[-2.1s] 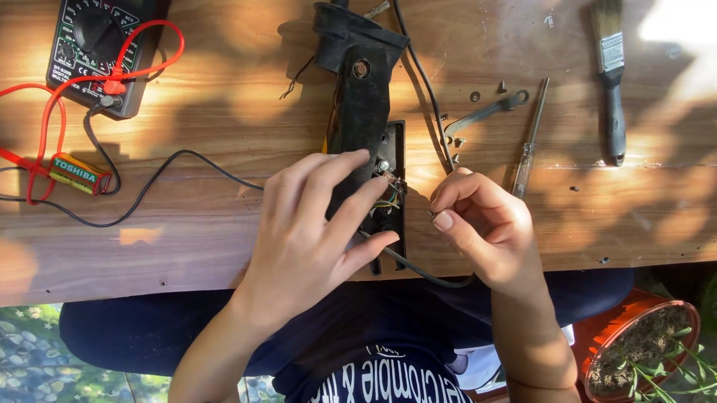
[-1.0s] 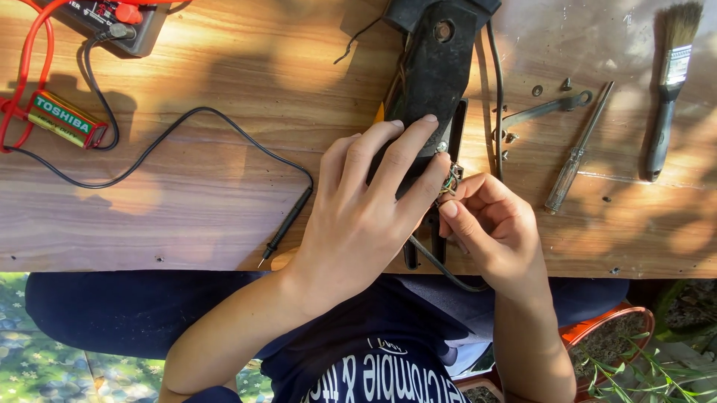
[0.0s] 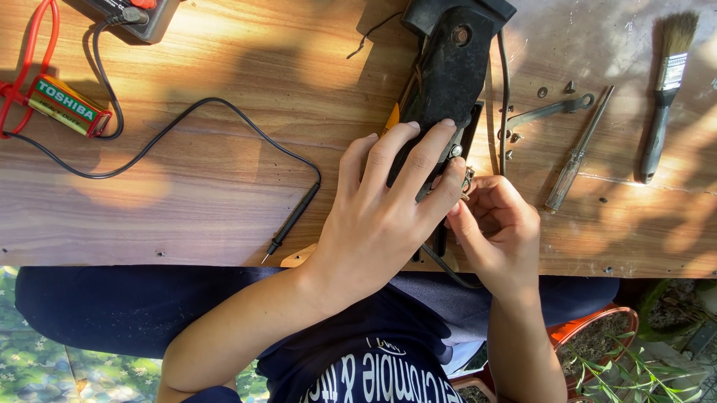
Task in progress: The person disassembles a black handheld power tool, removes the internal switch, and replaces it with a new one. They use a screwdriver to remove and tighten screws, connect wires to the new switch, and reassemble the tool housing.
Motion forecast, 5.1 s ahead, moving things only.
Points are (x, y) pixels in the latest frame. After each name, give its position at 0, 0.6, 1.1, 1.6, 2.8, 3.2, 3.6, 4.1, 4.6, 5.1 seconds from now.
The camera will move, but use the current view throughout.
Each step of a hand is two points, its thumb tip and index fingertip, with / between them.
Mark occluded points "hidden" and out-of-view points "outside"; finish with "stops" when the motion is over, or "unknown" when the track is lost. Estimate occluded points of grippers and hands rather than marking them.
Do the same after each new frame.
clear-handled tester screwdriver: (579, 151) (579, 151) (579, 151) (579, 151) (579, 151) (579, 151) (579, 151) (579, 151) (579, 151) (620, 210)
left hand: (442, 169)/(452, 164) (433, 175)/(450, 164) (429, 178)/(452, 165) (434, 176)/(454, 166) (435, 178)/(452, 165) (438, 177)/(454, 165) (435, 177)/(453, 164) (441, 185)/(458, 166) (442, 191)/(462, 168) (442, 192)/(462, 168)
right hand: (451, 203)/(459, 200) (446, 203)/(457, 201) (445, 207)/(454, 207) (455, 204)/(459, 212) (455, 200)/(447, 210) (456, 198)/(451, 205) (450, 194)/(451, 206) (452, 196)/(449, 210) (568, 187)/(601, 184) (651, 252)/(651, 242)

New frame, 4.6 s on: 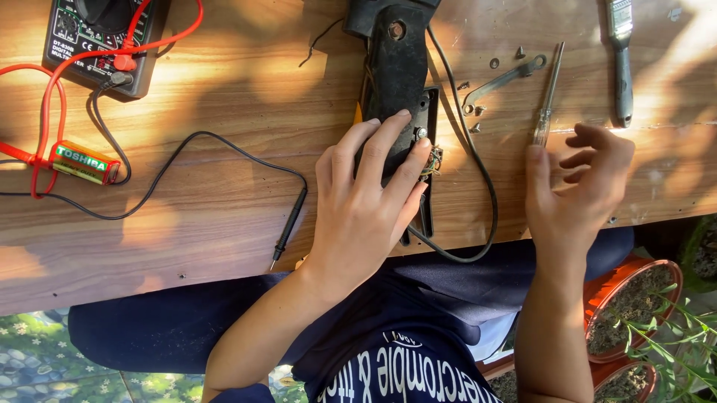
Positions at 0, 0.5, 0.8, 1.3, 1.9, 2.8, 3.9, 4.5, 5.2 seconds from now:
clear-handled tester screwdriver: (547, 107) (597, 158) (526, 218) (512, 211) (490, 221) (475, 215) (468, 210) (458, 204) (476, 219)
right hand: (540, 146)/(569, 137) (623, 190)/(626, 181) (557, 238)/(571, 216) (538, 229)/(557, 208) (494, 233)/(503, 224) (509, 192)/(526, 236) (498, 204)/(529, 252) (518, 227)/(509, 239) (570, 228)/(543, 248)

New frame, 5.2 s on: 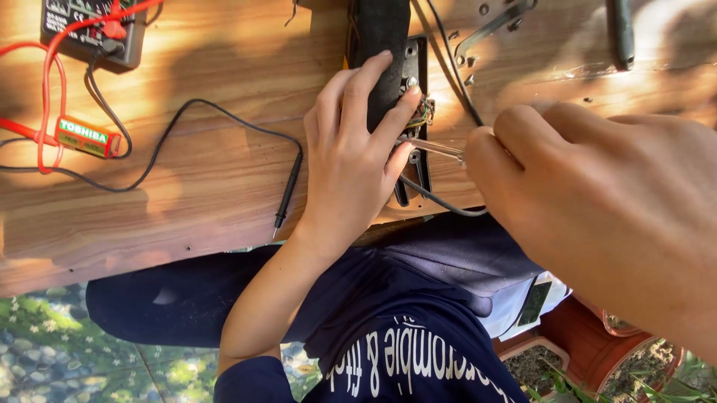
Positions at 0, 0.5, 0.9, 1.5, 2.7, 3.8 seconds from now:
left hand: (407, 140)/(413, 97) (410, 137)/(409, 97) (409, 138)/(409, 97) (410, 137)/(409, 97) (406, 133)/(414, 97) (393, 125)/(418, 95)
right hand: (567, 159)/(539, 180) (477, 141)/(532, 170) (480, 140)/(533, 170) (483, 130)/(531, 170) (496, 164)/(492, 185) (473, 143)/(463, 153)

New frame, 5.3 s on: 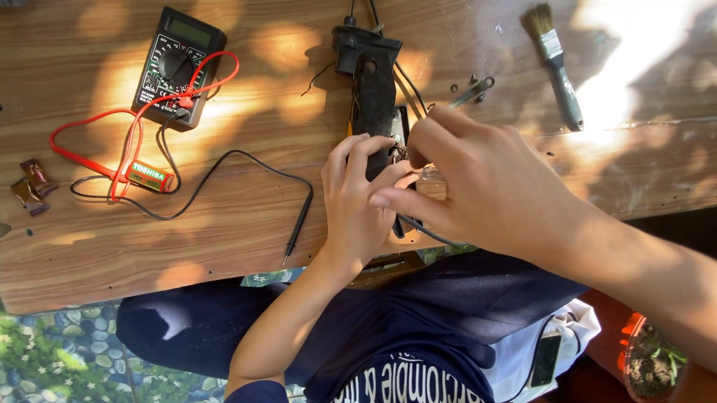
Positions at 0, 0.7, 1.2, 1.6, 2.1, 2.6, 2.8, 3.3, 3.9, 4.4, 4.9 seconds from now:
clear-handled tester screwdriver: (431, 175) (443, 186) (449, 175) (468, 167) (467, 174) (463, 194) (456, 200) (450, 198) (470, 190) (463, 196) (452, 195)
left hand: (407, 172)/(411, 170) (419, 173)/(416, 167) (419, 174)/(413, 163) (409, 170)/(412, 150) (404, 171)/(410, 147) (403, 172)/(411, 148) (406, 170)/(413, 150) (399, 168)/(411, 149) (393, 166)/(410, 140) stops
right hand: (379, 200)/(430, 171) (431, 200)/(433, 174) (448, 182)/(442, 163) (482, 173)/(488, 149) (488, 183)/(485, 161) (476, 200)/(473, 192) (456, 213)/(462, 206) (454, 204)/(450, 202) (484, 192)/(481, 190) (463, 205)/(469, 203) (436, 211)/(458, 188)

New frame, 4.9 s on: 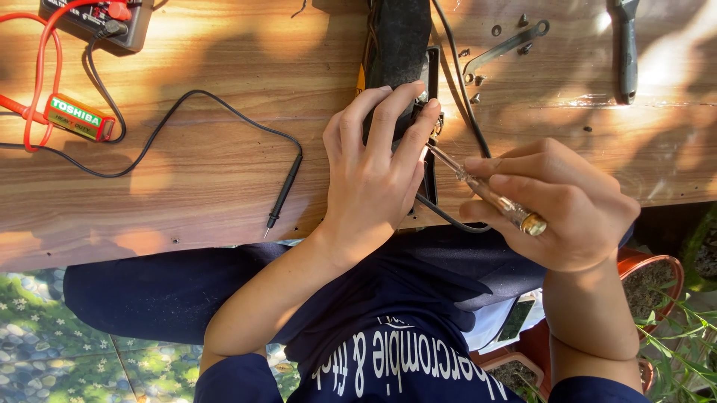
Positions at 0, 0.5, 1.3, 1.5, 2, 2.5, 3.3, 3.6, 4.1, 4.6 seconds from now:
clear-handled tester screwdriver: (484, 188) (501, 177) (497, 179) (475, 193) (478, 208) (474, 192) (495, 173) (497, 168) (490, 174) (482, 171)
left hand: (401, 136)/(436, 105) (403, 136)/(438, 105) (403, 137)/(438, 105) (400, 141)/(438, 106) (423, 141)/(440, 101) (421, 145)/(440, 103) (420, 142)/(439, 103) (415, 129)/(442, 100) (407, 143)/(440, 104) (407, 139)/(440, 104)
right hand: (457, 203)/(495, 181) (499, 187)/(511, 188) (497, 181)/(502, 189) (471, 219)/(482, 205) (471, 223)/(460, 220) (449, 200)/(460, 188) (499, 189)/(496, 162) (485, 189)/(502, 166) (482, 178)/(502, 168) (491, 192)/(494, 173)

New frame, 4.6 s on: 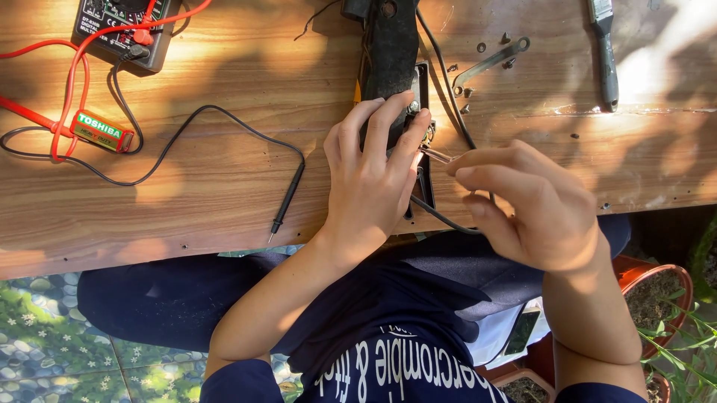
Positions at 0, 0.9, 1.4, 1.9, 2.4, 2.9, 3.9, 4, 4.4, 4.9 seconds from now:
clear-handled tester screwdriver: (464, 171) (480, 169) (474, 181) (480, 167) (486, 167) (477, 171) (476, 174) (481, 163) (482, 166) (476, 172)
left hand: (398, 147)/(426, 114) (398, 135)/(424, 109) (396, 140)/(426, 112) (397, 140)/(426, 115) (402, 137)/(427, 112) (403, 129)/(426, 108) (402, 138)/(418, 108) (401, 143)/(417, 111) (399, 140)/(418, 110) (407, 142)/(418, 111)
right hand: (473, 190)/(475, 172) (493, 190)/(476, 180) (471, 183)/(467, 182) (476, 180)/(480, 171) (469, 175)/(498, 165) (456, 184)/(484, 161) (453, 178)/(484, 168) (472, 168)/(505, 157) (495, 184)/(499, 156) (465, 189)/(509, 173)

